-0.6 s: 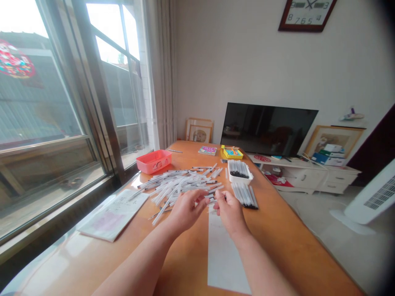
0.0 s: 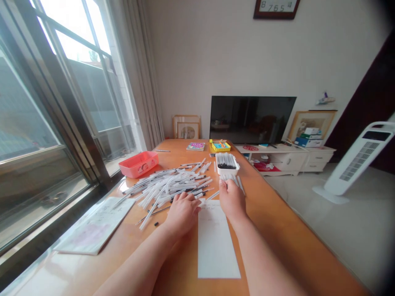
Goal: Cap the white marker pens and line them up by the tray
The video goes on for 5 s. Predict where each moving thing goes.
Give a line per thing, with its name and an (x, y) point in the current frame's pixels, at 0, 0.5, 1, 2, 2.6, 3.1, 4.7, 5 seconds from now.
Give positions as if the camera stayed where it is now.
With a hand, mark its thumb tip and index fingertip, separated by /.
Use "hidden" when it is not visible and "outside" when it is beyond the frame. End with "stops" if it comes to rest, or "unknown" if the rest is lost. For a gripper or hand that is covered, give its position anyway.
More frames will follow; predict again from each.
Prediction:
white marker pen: (214, 196) (211, 195) (201, 188) (192, 195) (186, 199) (184, 198) (238, 183) hidden
left hand: (198, 209)/(202, 208) (195, 205)/(196, 208) (181, 188)/(179, 187) (179, 189)/(179, 186) (177, 190)/(177, 187) (179, 189)/(178, 187) (172, 183)/(172, 184) (173, 183)/(173, 185)
right hand: (222, 181)/(222, 190) (220, 180)/(221, 191) (207, 187)/(208, 189) (196, 197)/(198, 198) (189, 205)/(184, 200) (190, 205)/(184, 200) (238, 180)/(241, 185) unknown

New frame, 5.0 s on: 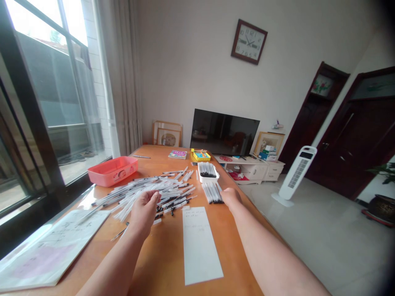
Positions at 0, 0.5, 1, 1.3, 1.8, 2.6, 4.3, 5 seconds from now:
thin pen refill: hidden hidden hidden hidden hidden (191, 198) (204, 203) (193, 196)

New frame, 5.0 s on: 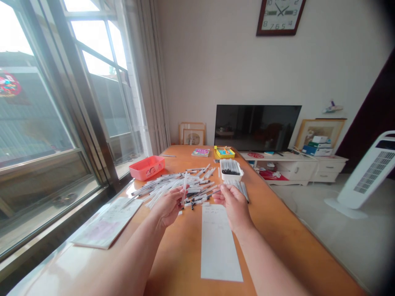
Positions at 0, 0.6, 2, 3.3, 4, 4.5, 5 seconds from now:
white marker pen: (185, 188) (183, 192) (196, 193) (214, 201) (201, 199) stops
left hand: (187, 191)/(187, 188) (187, 192)/(186, 192) (191, 189)/(191, 192) (190, 206)/(191, 209) (193, 194)/(192, 193) (197, 196)/(195, 194) (198, 196)/(196, 196)
right hand: (222, 185)/(219, 189) (221, 184)/(217, 187) (213, 191)/(211, 190) (211, 192)/(213, 200) (204, 202)/(201, 203) stops

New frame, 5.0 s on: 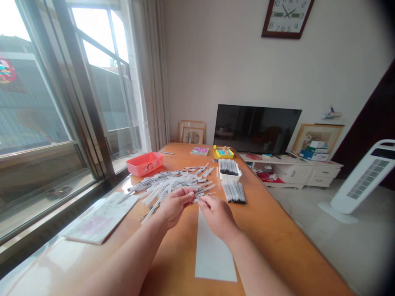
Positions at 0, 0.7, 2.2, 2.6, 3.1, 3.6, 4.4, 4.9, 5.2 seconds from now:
white marker pen: (199, 200) (199, 199) (198, 201) (198, 201) (198, 201) (198, 201) (205, 216) (217, 199) (215, 200)
left hand: (195, 195)/(194, 194) (195, 192)/(194, 197) (194, 192)/(193, 196) (194, 191)/(193, 196) (195, 192)/(194, 196) (194, 193)/(194, 195) (194, 192)/(198, 192) (171, 180)/(170, 181) (178, 197)/(176, 195)
right hand: (201, 202)/(198, 204) (201, 202)/(199, 207) (199, 201)/(200, 214) (198, 200)/(199, 214) (198, 200)/(197, 213) (197, 199)/(194, 210) (201, 198)/(194, 206) (215, 189)/(213, 191) (215, 190)/(214, 193)

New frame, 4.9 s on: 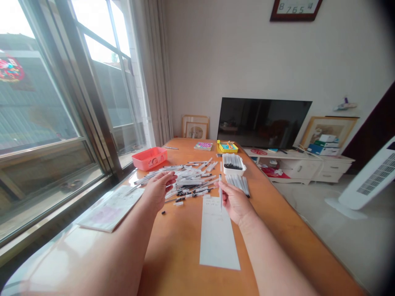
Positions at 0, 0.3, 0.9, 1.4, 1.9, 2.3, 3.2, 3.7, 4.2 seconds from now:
white marker pen: (220, 192) (219, 193) (218, 194) (215, 191) (211, 184) (210, 184) (198, 192) stops
small black pen cap: hidden hidden (183, 199) (187, 184) (187, 185) (189, 185) (190, 182) stops
left hand: (175, 173)/(174, 175) (182, 189)/(180, 188) (179, 206)/(180, 203) (192, 187)/(192, 182) (189, 180)/(187, 182) (191, 181)/(188, 185) (193, 180)/(193, 179) stops
right hand: (219, 182)/(217, 184) (219, 183)/(218, 186) (219, 183)/(219, 187) (218, 183)/(221, 187) (217, 183)/(222, 185) (216, 183)/(222, 186) (199, 197)/(197, 194) stops

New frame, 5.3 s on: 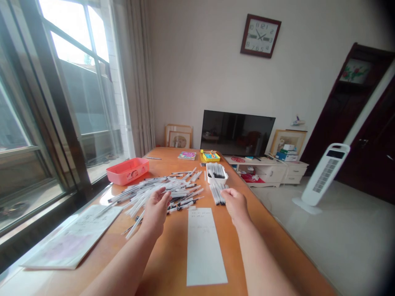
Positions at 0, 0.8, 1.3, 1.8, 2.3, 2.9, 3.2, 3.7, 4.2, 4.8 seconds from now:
left hand: (173, 191)/(167, 188) (167, 191)/(165, 190) (160, 191)/(158, 189) (161, 198)/(164, 195) (165, 202)/(170, 199) (164, 206)/(168, 208) (163, 205)/(167, 206) (163, 205)/(167, 208) (183, 203)/(185, 206) (176, 202)/(180, 202)
right hand: (224, 190)/(224, 195) (229, 192)/(232, 190) (230, 191)/(232, 189) (210, 197)/(208, 202) (207, 198)/(206, 204) (204, 199)/(204, 205) (203, 199)/(204, 208) (202, 199)/(201, 205) (194, 204)/(189, 201) (204, 198)/(203, 199)

